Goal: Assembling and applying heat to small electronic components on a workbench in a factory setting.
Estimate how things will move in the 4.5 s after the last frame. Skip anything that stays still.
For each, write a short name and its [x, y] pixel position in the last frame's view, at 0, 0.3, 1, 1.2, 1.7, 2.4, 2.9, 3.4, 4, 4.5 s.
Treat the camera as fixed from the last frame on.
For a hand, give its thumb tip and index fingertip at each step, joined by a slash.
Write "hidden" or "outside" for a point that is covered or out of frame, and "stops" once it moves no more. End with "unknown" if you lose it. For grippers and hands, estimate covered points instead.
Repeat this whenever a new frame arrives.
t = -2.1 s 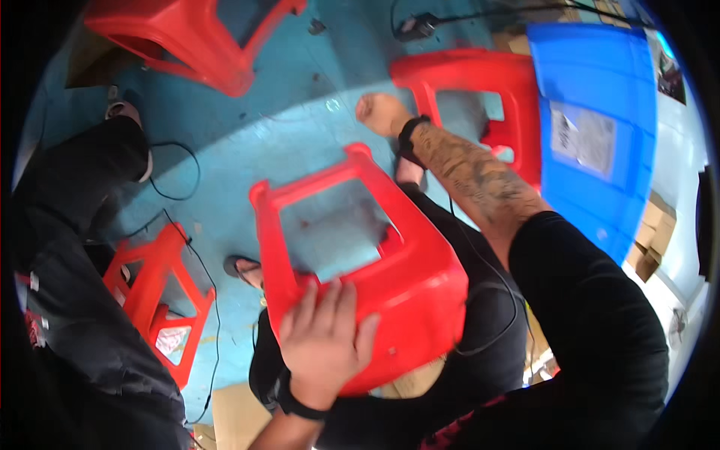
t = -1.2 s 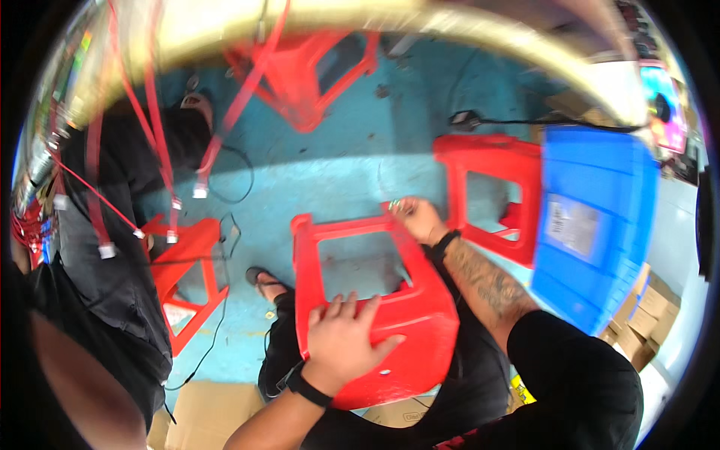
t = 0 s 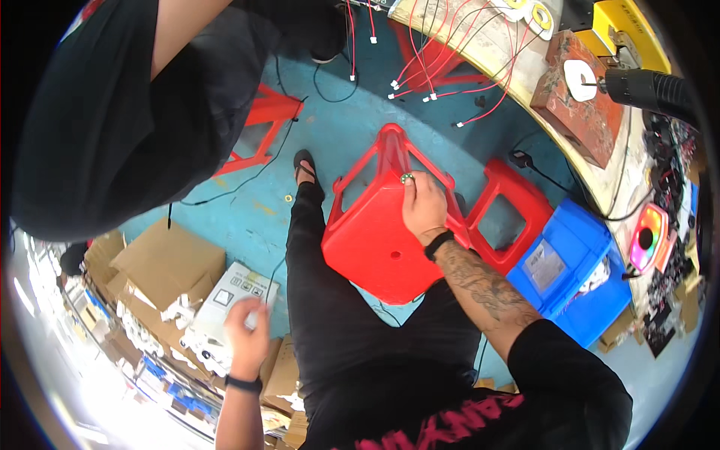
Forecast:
red plastic stool: [390, 225] [392, 227] [371, 221] [379, 219] [390, 220] [390, 219] [388, 215] [388, 215] [388, 215] [410, 174]
small green ring circuit board: [406, 178] [406, 179] [445, 176] [458, 177] [465, 186] [420, 185] [392, 296] [242, 169] hidden hidden
small yellow ring: [288, 198] [288, 198] [288, 198] [288, 198] [288, 198] [326, 263] [206, 317] hidden hidden hidden
left hand: [266, 304]/[264, 303] [244, 299]/[246, 304] [325, 234]/[324, 229] [334, 229]/[327, 227] [344, 239]/[343, 237] [316, 266]/[315, 266] [200, 340]/[211, 344] [243, 182]/[263, 177] [319, 195]/[317, 187] [372, 176]/[369, 144]
right hand: [415, 183]/[416, 179] [408, 182]/[410, 178] [437, 181]/[437, 177] [450, 185]/[451, 178] [461, 203]/[468, 187] [418, 190]/[419, 188] [393, 330]/[391, 306] [211, 205]/[269, 217] unknown

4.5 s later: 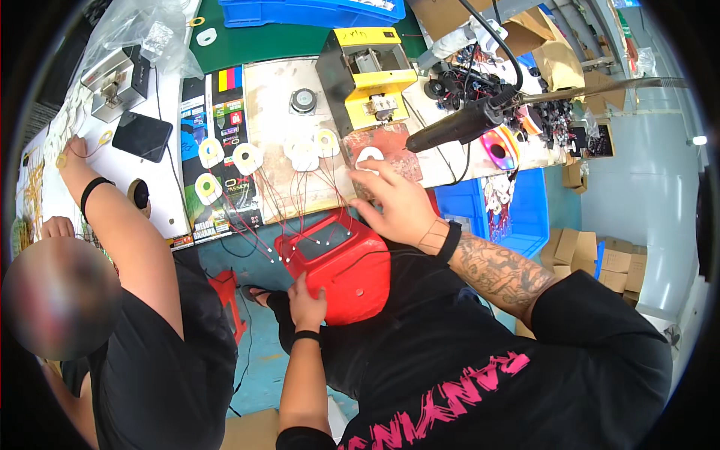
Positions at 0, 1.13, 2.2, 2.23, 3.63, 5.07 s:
red plastic stool: [338, 268] [340, 271] [336, 250] [336, 254] [331, 250] hidden
black corded electric screwdriver: [452, 127] [452, 127] [452, 127] [452, 127] [471, 176] hidden
left hand: [321, 290]/[303, 276] [331, 281]/[312, 268] [327, 278]/[319, 261] [327, 279]/[319, 262] [321, 265]/[311, 251] [90, 270]/[75, 253]
right hand: [351, 206]/[354, 179] [138, 181]/[124, 145] [423, 260]/[421, 245] [421, 255]/[420, 239] [498, 203]/[450, 158] [401, 158]/[404, 136]

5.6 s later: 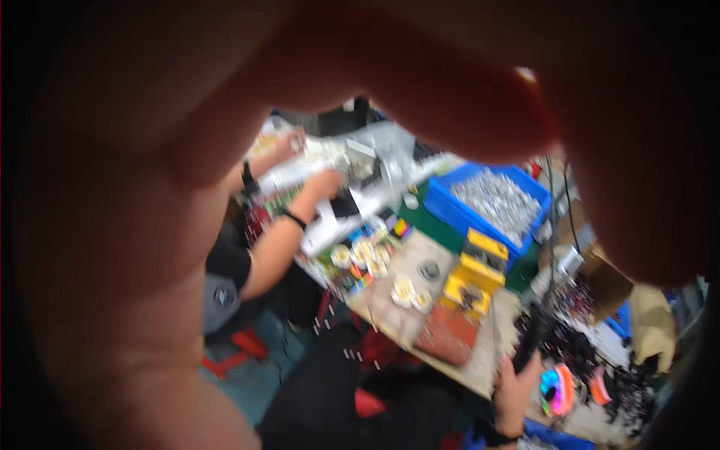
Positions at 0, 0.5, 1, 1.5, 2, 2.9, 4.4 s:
black corded electric screwdriver: [528, 337] [501, 331] [496, 332] [507, 339] [511, 347] hidden [508, 346]
white and yellow wired component: [378, 268] [378, 268] [378, 268] [378, 268] [378, 268] hidden [340, 275]
right hand: [486, 350]/[503, 333] [474, 357]/[489, 344] [467, 355]/[483, 342] [483, 359]/[488, 347] [469, 338]/[464, 333] [474, 345]/[469, 334] [450, 326]/[458, 325]

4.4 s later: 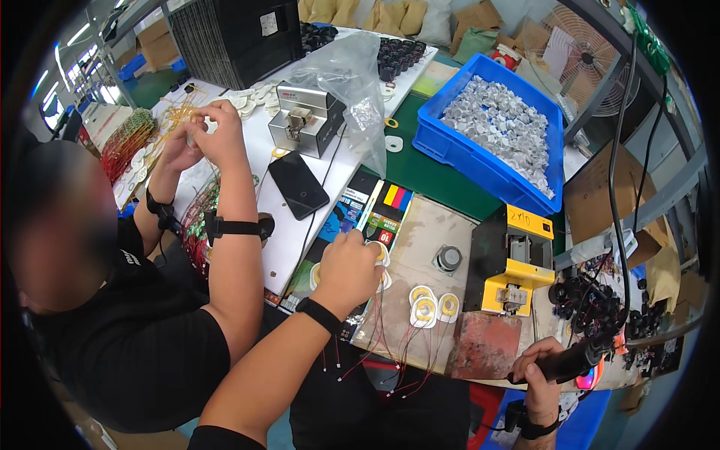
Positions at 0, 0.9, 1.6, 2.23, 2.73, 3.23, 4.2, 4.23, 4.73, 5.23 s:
white and yellow wired component: [380, 277] [373, 270] [374, 272] [374, 300] [376, 299] [375, 296] [372, 288] [372, 287] [390, 293] [395, 290]
left hand: [377, 269]/[374, 254] [380, 286]/[372, 272] [382, 288]/[368, 276] [390, 313]/[377, 298] [388, 315]/[377, 295] [391, 312]/[380, 297] [383, 298]/[371, 289] [383, 298]/[371, 288] [397, 310]/[387, 297] [399, 306]/[391, 298]
right hand: [526, 366]/[530, 353] [524, 379]/[531, 365] [524, 384]/[533, 368] [521, 386]/[530, 370] [517, 386]/[526, 370] [517, 388]/[524, 372] [530, 399]/[537, 385] [532, 397]/[539, 383] [525, 387]/[536, 375] [535, 380]/[542, 370]

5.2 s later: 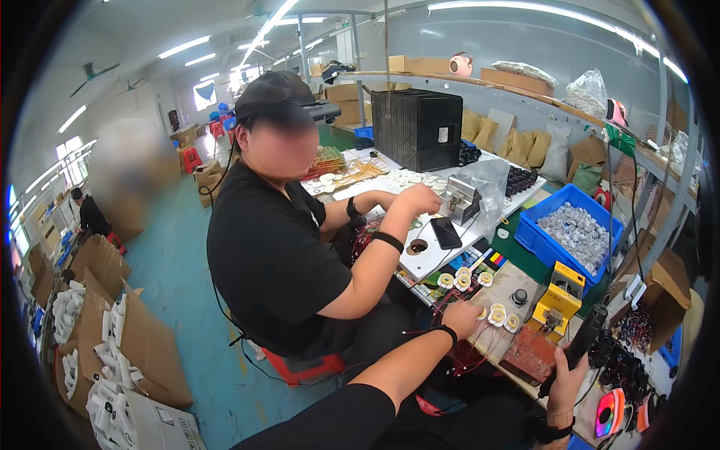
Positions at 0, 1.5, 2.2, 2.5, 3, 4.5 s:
black corded electric screwdriver: [582, 341] [598, 355] [568, 356] [567, 361] [569, 364] [607, 335]
right hand: [559, 348]/[565, 348] [578, 357]/[581, 355] [542, 357]/[547, 359] [539, 362]/[543, 361] [540, 363]/[544, 363] [606, 347]/[585, 332]

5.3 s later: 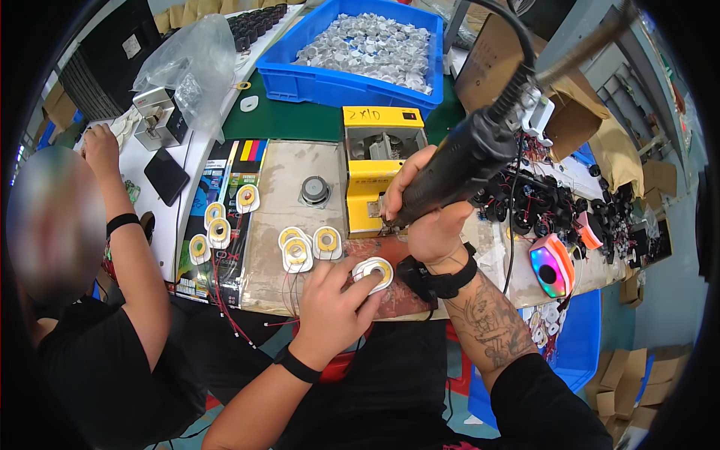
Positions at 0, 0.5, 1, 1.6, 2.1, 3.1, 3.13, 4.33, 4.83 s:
black corded electric screwdriver: [456, 166] [462, 191] [459, 206] [469, 170] [466, 194] [415, 238] [414, 234] [451, 171] [449, 203]
left hand: [377, 294]/[376, 278] [377, 292]/[378, 275] [379, 293]/[378, 275] [378, 294]/[378, 275] [378, 293]/[366, 261] [377, 293]/[363, 262] [377, 291]/[363, 260] [376, 297]/[376, 277] [381, 289]/[378, 270]
right hand: [482, 217]/[406, 179] [504, 238]/[411, 196] [494, 253]/[410, 217] [508, 221]/[422, 172] [515, 233]/[419, 200] [420, 300]/[369, 238] [419, 296]/[370, 234] [486, 202]/[413, 179] [471, 252]/[404, 209]

